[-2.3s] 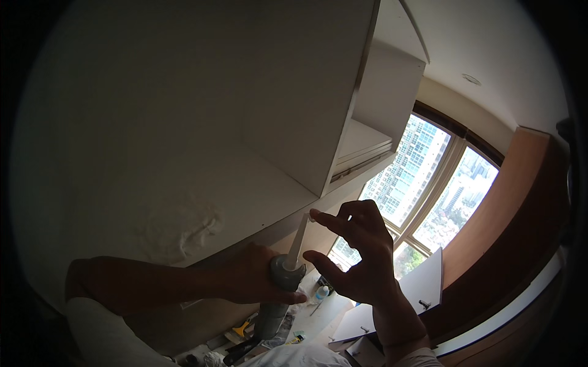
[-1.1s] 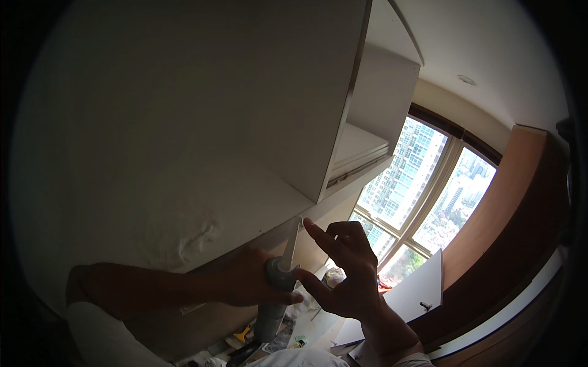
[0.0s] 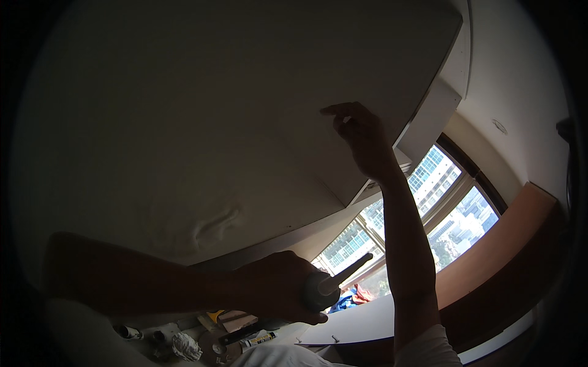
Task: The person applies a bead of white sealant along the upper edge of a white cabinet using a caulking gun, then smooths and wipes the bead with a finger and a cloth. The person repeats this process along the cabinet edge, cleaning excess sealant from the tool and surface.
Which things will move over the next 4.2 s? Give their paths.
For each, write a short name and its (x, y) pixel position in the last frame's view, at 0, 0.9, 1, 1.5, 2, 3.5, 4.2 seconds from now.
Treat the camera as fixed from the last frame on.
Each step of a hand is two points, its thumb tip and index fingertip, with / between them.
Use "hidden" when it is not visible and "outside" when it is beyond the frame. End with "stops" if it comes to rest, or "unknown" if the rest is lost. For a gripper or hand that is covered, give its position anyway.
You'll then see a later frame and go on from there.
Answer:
grey caulking gun with sealant cartridge: (308, 298) (365, 224) (364, 221) (369, 224) (379, 214) (369, 209) (305, 258)
left hand: (326, 323)/(313, 298) (363, 240)/(338, 237) (358, 238)/(339, 234) (356, 242)/(343, 237) (368, 235)/(351, 231) (359, 228)/(343, 226) (344, 257)/(318, 250)
right hand: (339, 124)/(330, 112) (310, 74)/(305, 70) (311, 74)/(307, 71) (308, 82)/(307, 76) (300, 97)/(300, 82) (298, 95)/(300, 87) (375, 151)/(359, 131)

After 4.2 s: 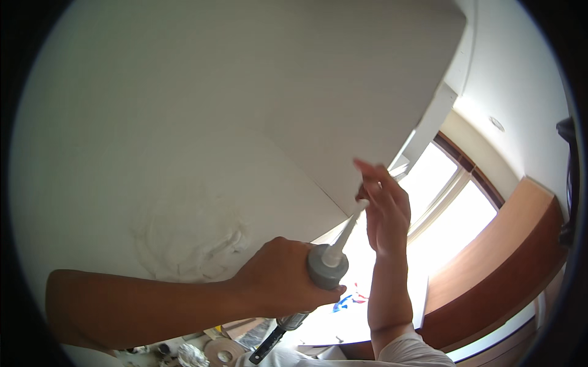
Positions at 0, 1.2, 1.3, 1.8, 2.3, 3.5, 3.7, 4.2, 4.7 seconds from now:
grey caulking gun with sealant cartridge: (308, 294) (298, 314) (297, 313) (294, 315) (273, 336) (145, 347) stops
left hand: (342, 292)/(318, 284) (318, 306)/(304, 285) (316, 305)/(302, 285) (316, 306)/(296, 291) (271, 331)/(251, 304) (98, 321)/(91, 306) (97, 322)/(89, 306) (100, 326)/(87, 306) (100, 326)/(89, 307)
right hand: (371, 192)/(356, 169) (316, 292)/(333, 247) (318, 289)/(334, 244) (361, 227)/(340, 201) (258, 137)/(256, 134) (241, 123)/(240, 133) (242, 126)/(244, 136) (235, 116)/(237, 119) (247, 106)/(254, 118)

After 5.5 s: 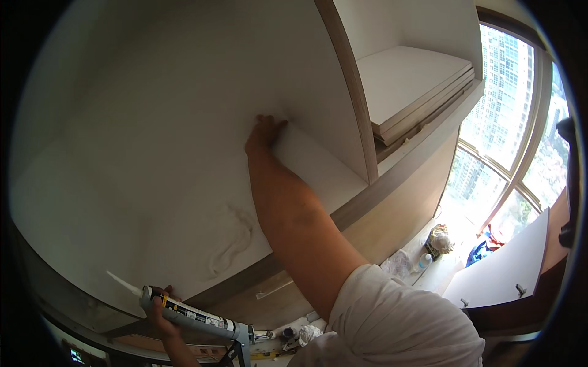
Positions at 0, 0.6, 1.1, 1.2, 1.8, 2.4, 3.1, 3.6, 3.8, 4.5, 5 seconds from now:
grey caulking gun with sealant cartridge: (194, 318) (195, 321) (197, 317) (196, 317) (200, 315) (200, 317) (179, 327) (168, 318) (164, 315) (198, 324) (194, 320)
crumpled white cloth: (221, 239) (221, 239) (221, 239) (221, 239) (221, 239) (209, 246) (213, 249) (213, 249) (213, 249) (216, 249) (224, 245)
left hand: (155, 298)/(156, 289) (156, 300)/(156, 289) (159, 296)/(160, 288) (159, 297)/(160, 289) (167, 294)/(163, 286) (174, 301)/(157, 297) (172, 326)/(151, 300) unknown
right hand: (265, 120)/(283, 121) (246, 96)/(271, 95) (258, 120)/(259, 122) (256, 118)/(257, 122) (209, 128)/(211, 144) (230, 258)/(222, 250) (284, 87)/(275, 78) (297, 90)/(285, 84) (283, 95)/(274, 91) (235, 255)/(229, 239) (253, 147)/(259, 139)

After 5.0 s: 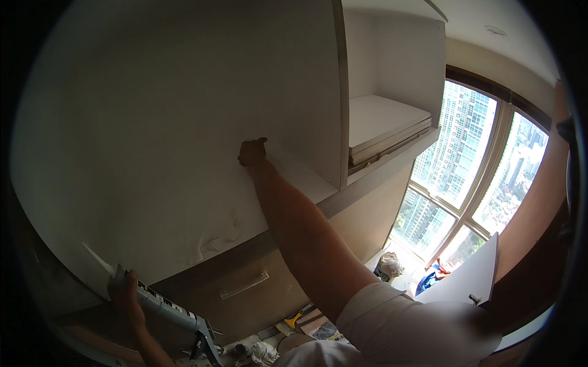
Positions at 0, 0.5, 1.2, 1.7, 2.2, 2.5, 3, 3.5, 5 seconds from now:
grey caulking gun with sealant cartridge: (163, 309) (151, 315) (147, 316) (149, 317) (161, 307) stops
crumpled white cloth: (211, 233) (211, 233) (211, 233) (211, 233) (212, 231) (211, 230) (196, 236) (189, 240) (189, 240)
left hand: (130, 273)/(117, 269) (114, 278)/(109, 272) (111, 281)/(107, 275) (112, 280)/(110, 274) (128, 276)/(120, 271) (133, 276)/(127, 274) (138, 275)/(136, 280) stops
right hand: (238, 157)/(243, 151) (241, 152)/(244, 150) (243, 156)/(243, 153) (234, 131)/(239, 137) (209, 224)/(210, 230) (218, 211)/(218, 214) (236, 231)/(235, 226) (241, 213)/(234, 202) (218, 245)/(216, 233)

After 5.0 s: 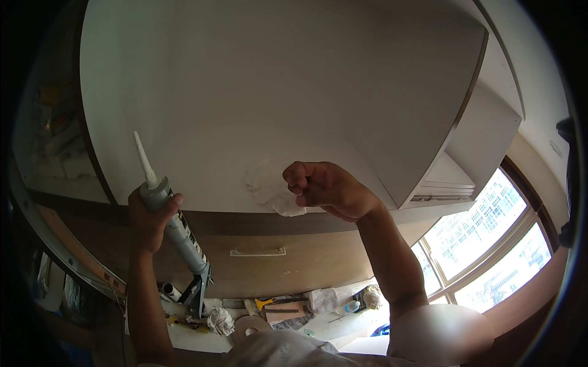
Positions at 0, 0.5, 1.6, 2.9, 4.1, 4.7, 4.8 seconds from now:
grey caulking gun with sealant cartridge: (182, 239) (179, 237) (315, 266) (315, 276) (278, 290) (253, 283) (240, 279)
left hand: (177, 195)/(167, 198) (173, 197)/(159, 188) (302, 244)/(305, 219) (315, 270)/(312, 241) (306, 284)/(293, 270) (274, 270)/(261, 259) (253, 255)/(239, 243)
right hand: (297, 204)/(302, 192) (274, 206)/(284, 200) (342, 318)/(322, 326) (328, 309)/(321, 326) (322, 263)/(323, 249) (341, 222)/(328, 195) (347, 174)/(334, 148)

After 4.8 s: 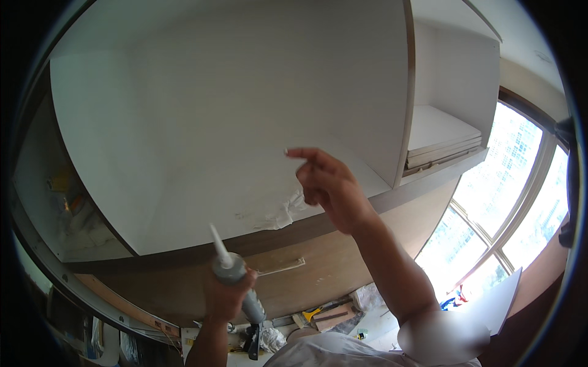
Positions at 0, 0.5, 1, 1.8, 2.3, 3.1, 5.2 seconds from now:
grey caulking gun with sealant cartridge: (246, 295) (205, 270) (200, 275) (198, 275) (198, 276) (198, 276) (202, 270)
crumpled white cloth: (272, 205) (272, 205) (272, 205) (272, 205) (272, 205) (272, 205) (228, 203)
left hand: (252, 272)/(239, 264) (188, 235)/(181, 231) (185, 240)/(168, 232) (181, 241)/(165, 234) (181, 241)/(165, 234) (183, 241)/(166, 234) (203, 240)/(196, 238)
right hand: (305, 177)/(292, 156) (303, 152)/(304, 135) (299, 145)/(307, 135) (302, 126)/(311, 115) (307, 114)/(325, 122) (302, 116)/(311, 105) (243, 217)/(241, 211)

